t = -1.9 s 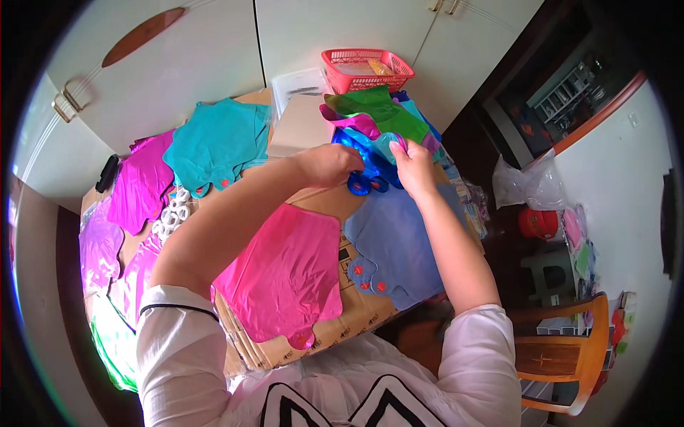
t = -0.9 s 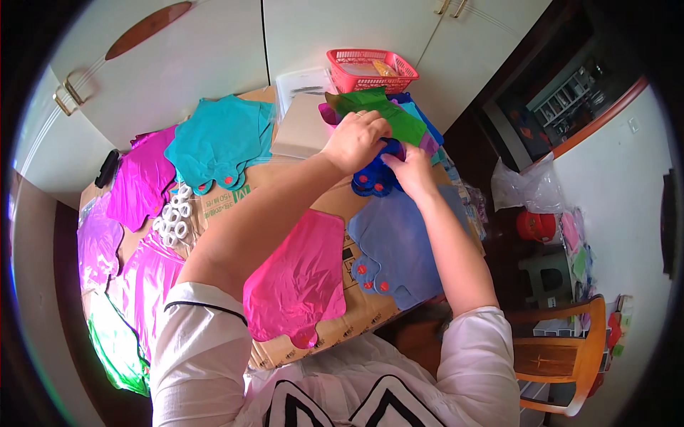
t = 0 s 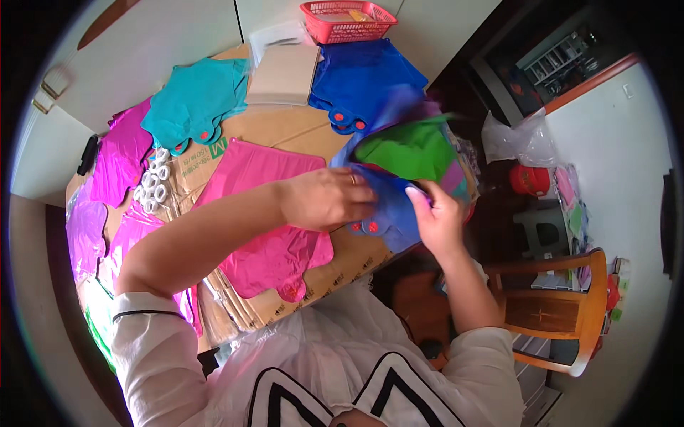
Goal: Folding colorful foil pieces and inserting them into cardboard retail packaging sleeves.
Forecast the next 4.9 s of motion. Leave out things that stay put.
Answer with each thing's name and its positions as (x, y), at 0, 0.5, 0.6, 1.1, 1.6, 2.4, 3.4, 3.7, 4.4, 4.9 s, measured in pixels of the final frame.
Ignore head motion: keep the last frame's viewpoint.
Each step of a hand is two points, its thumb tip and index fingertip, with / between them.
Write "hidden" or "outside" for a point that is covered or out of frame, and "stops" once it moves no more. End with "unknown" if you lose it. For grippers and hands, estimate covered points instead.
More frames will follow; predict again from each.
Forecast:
bundle of colorful foil balloons: (404, 152) (392, 148) (395, 151) (395, 149) (432, 139) (260, 193) (232, 233) (249, 295) (271, 281) (273, 287)
left hand: (348, 216)/(368, 205) (358, 218)/(372, 213) (365, 216)/(372, 214) (388, 201)/(383, 191) (373, 213)/(379, 197) (305, 355)/(306, 349) (292, 319)/(312, 301) (255, 350)/(298, 315) (317, 346)/(326, 341) (318, 346)/(325, 345)
right hand: (412, 187)/(414, 179) (398, 202)/(400, 194) (398, 204)/(399, 197) (395, 208)/(398, 198) (464, 161)/(465, 155) (289, 251)/(271, 249) (300, 272)/(292, 264) (316, 361)/(306, 336) (341, 294)/(336, 286) (323, 277)/(312, 245)

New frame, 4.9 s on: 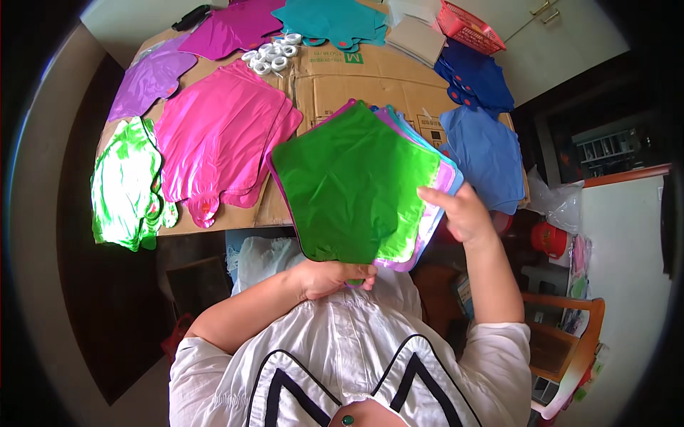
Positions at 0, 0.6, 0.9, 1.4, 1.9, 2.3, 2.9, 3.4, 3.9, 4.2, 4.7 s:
bundle of colorful foil balloons: (358, 187) (348, 177) (344, 180) (358, 177) (369, 168) (364, 177) (358, 177) (364, 172) stops
left hand: (372, 268)/(376, 272) (389, 259)/(391, 260) (396, 254)/(405, 251) (392, 244)/(395, 252) (371, 237)/(370, 250) (375, 256)/(387, 255) (384, 249)/(386, 250) (384, 238)/(387, 246) (362, 236)/(378, 237) (376, 234)/(380, 242) (381, 228)/(382, 235)
right hand: (420, 190)/(413, 164) (323, 89)/(364, 83) (324, 98)/(357, 86) (348, 86)/(369, 89) (380, 98)/(383, 119) (386, 118)/(373, 114) (342, 91)/(370, 95) (355, 95)/(356, 95) (379, 101)/(364, 97) (381, 96)/(363, 93) (356, 84)/(369, 96)

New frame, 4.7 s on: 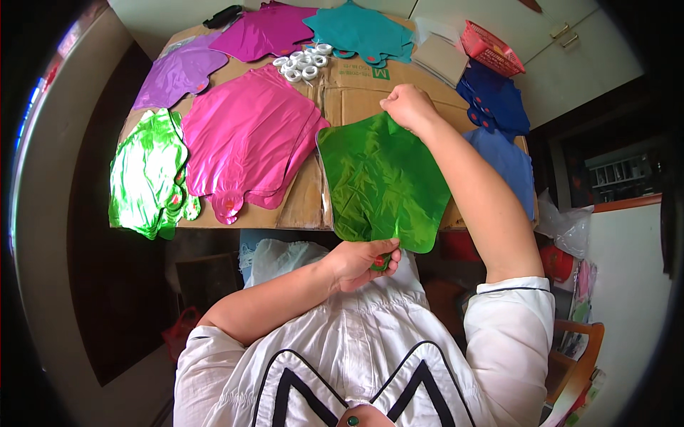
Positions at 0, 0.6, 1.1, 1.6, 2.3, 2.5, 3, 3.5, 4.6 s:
bundle of colorful foil balloons: (383, 181) (387, 182) (395, 178) (395, 186) (401, 186) (407, 185) (409, 187) (408, 187) (404, 183)
left hand: (397, 240)/(397, 246) (397, 242)/(402, 247) (402, 233)/(401, 248) (404, 235)/(404, 249) (401, 232)/(397, 245) (402, 233)/(397, 242) (401, 231)/(398, 244) (399, 235)/(401, 244) (373, 184)/(384, 147)
right hand: (383, 99)/(394, 112) (398, 117)/(386, 112) (398, 109)/(388, 102) (347, 144)/(324, 148) (398, 153)/(393, 148) (413, 162)/(409, 157) (413, 165)/(413, 160) (410, 164)/(411, 159) (408, 168)/(408, 160)

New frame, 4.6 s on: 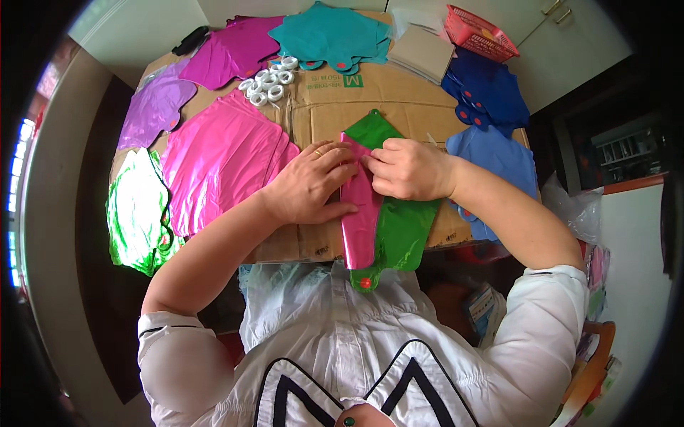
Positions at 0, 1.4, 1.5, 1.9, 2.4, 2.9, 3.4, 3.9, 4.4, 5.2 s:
bundle of colorful foil balloons: (385, 203) (394, 201) (396, 194) (396, 192) (376, 163) (377, 158) (377, 156) (370, 177) (377, 191) (377, 195)
left hand: (352, 207)/(358, 168) (346, 249)/(369, 162) (351, 246)/(371, 157) (374, 233)/(376, 146) (371, 228)/(355, 134) (366, 232)/(356, 134) (363, 228)/(361, 139) (362, 232)/(374, 163) (365, 234)/(378, 166) (364, 223)/(374, 155)
right hand: (389, 185)/(389, 177) (430, 188)/(429, 200) (433, 171)/(438, 181) (436, 169)/(444, 175) (367, 184)/(370, 184) (368, 181)/(370, 170) (368, 185)/(368, 170) (382, 185)/(376, 168) (376, 246)/(386, 192) (388, 175)/(402, 176)

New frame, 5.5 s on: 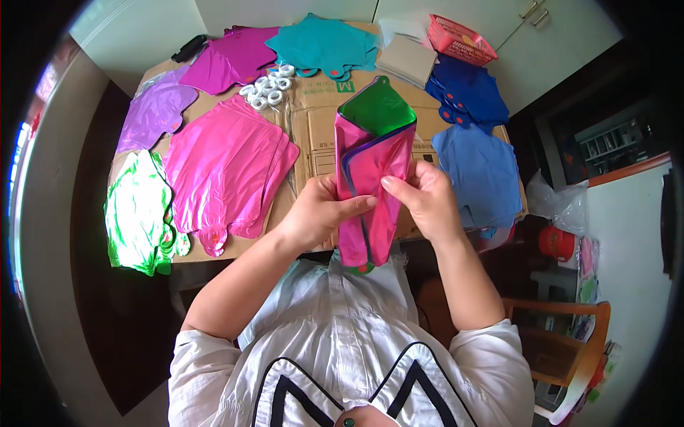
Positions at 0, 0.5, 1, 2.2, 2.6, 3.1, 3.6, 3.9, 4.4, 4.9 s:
bundle of colorful foil balloons: (372, 173) (377, 200) (369, 293) (362, 231) (360, 244) (371, 283) (363, 280) (369, 257) (362, 238) (365, 230)
left hand: (372, 198)/(378, 190) (363, 223)/(371, 221) (329, 248)/(364, 238) (343, 238)/(344, 231) (339, 237)/(344, 246) (334, 260)/(354, 262) (352, 247)/(359, 255) (346, 234)/(358, 240) (336, 242)/(348, 232) (340, 233)/(337, 198)
right hand: (386, 177)/(386, 173) (383, 223)/(375, 218) (399, 250)/(395, 257) (384, 242)/(388, 253) (387, 245)/(388, 263) (406, 256)/(398, 260) (406, 259)/(385, 247) (383, 251)/(379, 235) (374, 262)/(371, 259) (374, 244)/(364, 237)

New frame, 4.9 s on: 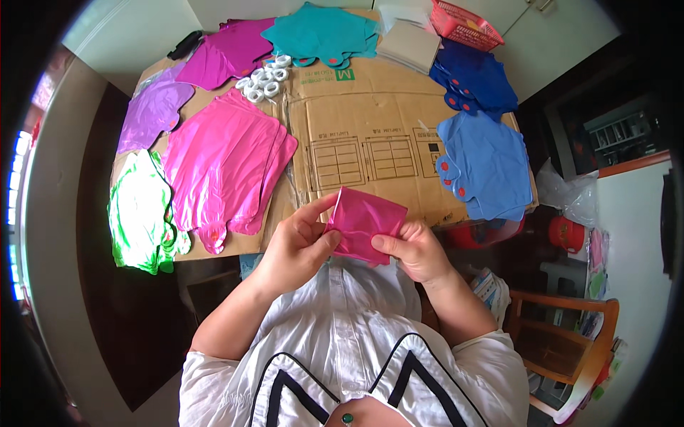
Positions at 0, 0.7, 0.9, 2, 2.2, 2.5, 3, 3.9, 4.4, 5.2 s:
bundle of colorful foil balloons: (367, 225) (437, 152) (488, 132) (483, 160) (488, 158) (493, 157) (396, 211) (370, 219) (363, 226) (362, 208)
cardboard packaging card: (409, 45) (409, 45) (409, 45) (415, 39) (416, 34) (396, 163) (359, 212) (358, 196) (360, 204) (374, 201)
left hand: (340, 229)/(337, 192) (361, 96)/(356, 89) (401, 61)/(404, 53) (395, 48)/(394, 48) (397, 41)/(394, 40) (360, 202)/(369, 190) (331, 278)/(324, 258) (368, 251)/(374, 235) (357, 252)/(366, 248) (345, 245)/(363, 251)
right hand: (376, 240)/(366, 232) (443, 170)/(437, 164) (491, 148)/(489, 143) (488, 174)/(486, 164) (492, 172)/(490, 162) (499, 175)/(493, 153) (404, 226)/(400, 224) (383, 229)/(383, 224) (374, 242)/(377, 238) (361, 270)/(328, 226)

